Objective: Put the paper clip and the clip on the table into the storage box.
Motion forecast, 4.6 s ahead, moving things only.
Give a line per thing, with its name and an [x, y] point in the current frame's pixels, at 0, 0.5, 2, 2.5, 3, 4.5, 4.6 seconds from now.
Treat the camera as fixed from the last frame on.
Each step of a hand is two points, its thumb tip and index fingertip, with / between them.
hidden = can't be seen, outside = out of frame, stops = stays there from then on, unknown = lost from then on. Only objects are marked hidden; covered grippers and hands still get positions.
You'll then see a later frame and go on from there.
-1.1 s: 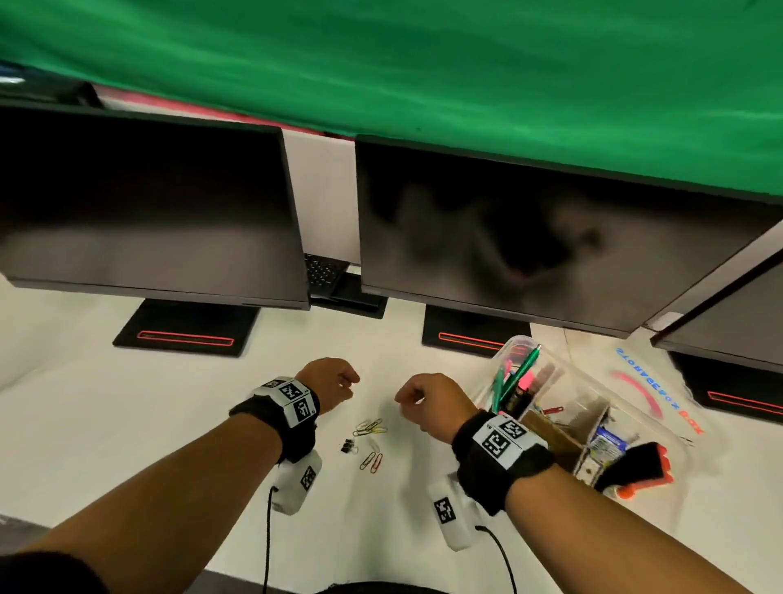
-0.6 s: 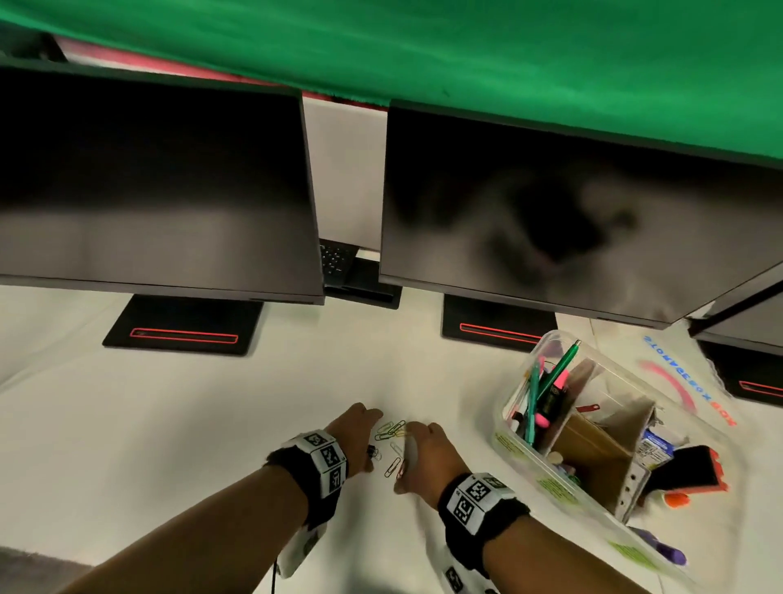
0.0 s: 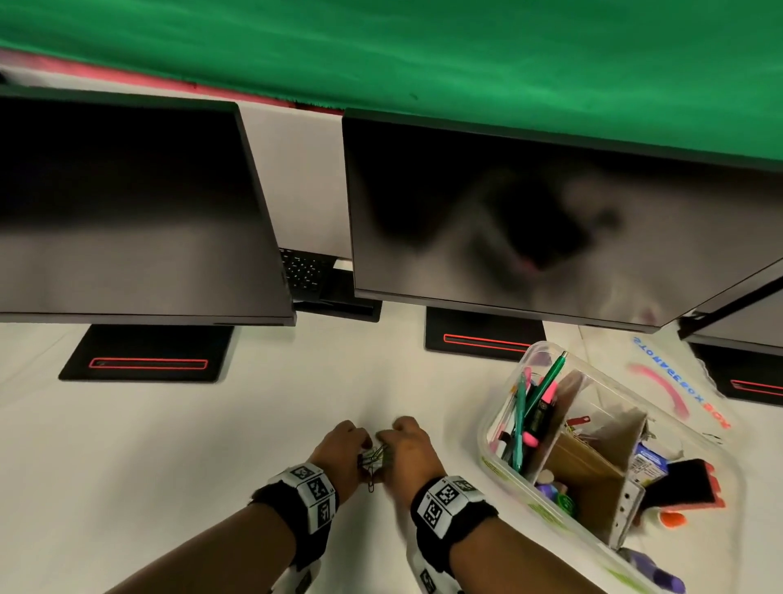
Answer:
bunch of colored paper clips and black binder clip: [372, 461] [374, 463] hidden [368, 457] [332, 466] [554, 394] [580, 402]
left hand: [380, 465]/[373, 437] [374, 456]/[374, 441] [369, 456]/[370, 448] [366, 450]/[367, 445] [327, 458]/[332, 453] [559, 396]/[559, 402] [585, 401]/[579, 405]
right hand: [378, 462]/[373, 443] [386, 461]/[386, 460] [409, 476]/[412, 479] [406, 482]/[400, 478] [392, 477]/[381, 466] [608, 412]/[601, 411] [609, 412]/[605, 413]

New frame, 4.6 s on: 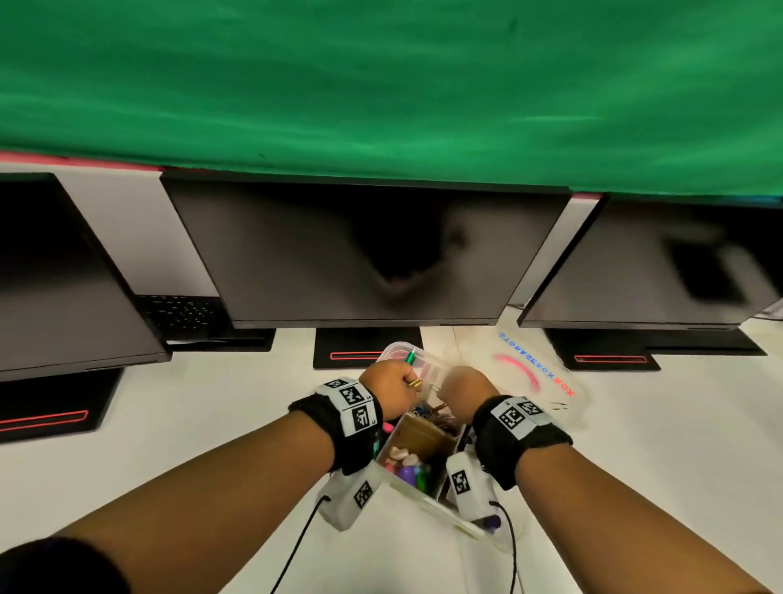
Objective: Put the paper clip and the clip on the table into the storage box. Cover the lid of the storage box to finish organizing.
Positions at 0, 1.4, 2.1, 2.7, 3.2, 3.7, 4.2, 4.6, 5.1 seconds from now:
clear storage box with stationery: [431, 447] [463, 443] [382, 432] [341, 454] stops
clear lid with pink handle: [520, 370] [520, 370] [516, 383] [377, 328] [372, 354] [362, 421] [360, 427] [359, 426] [349, 428]
left hand: [415, 381]/[416, 386] [381, 376]/[390, 356] [289, 405]/[284, 386] [279, 369]/[270, 325] [258, 343]/[260, 348] [265, 406]/[255, 399] [263, 417]/[240, 387] [257, 413]/[250, 388] [316, 484]/[330, 416]
right hand: [441, 389]/[443, 391] [531, 445]/[532, 429] [516, 435]/[517, 421] [484, 324]/[467, 328] [455, 328]/[464, 311] [446, 429]/[453, 420] [441, 429]/[463, 407] [442, 424]/[455, 423] [375, 403]/[389, 362]

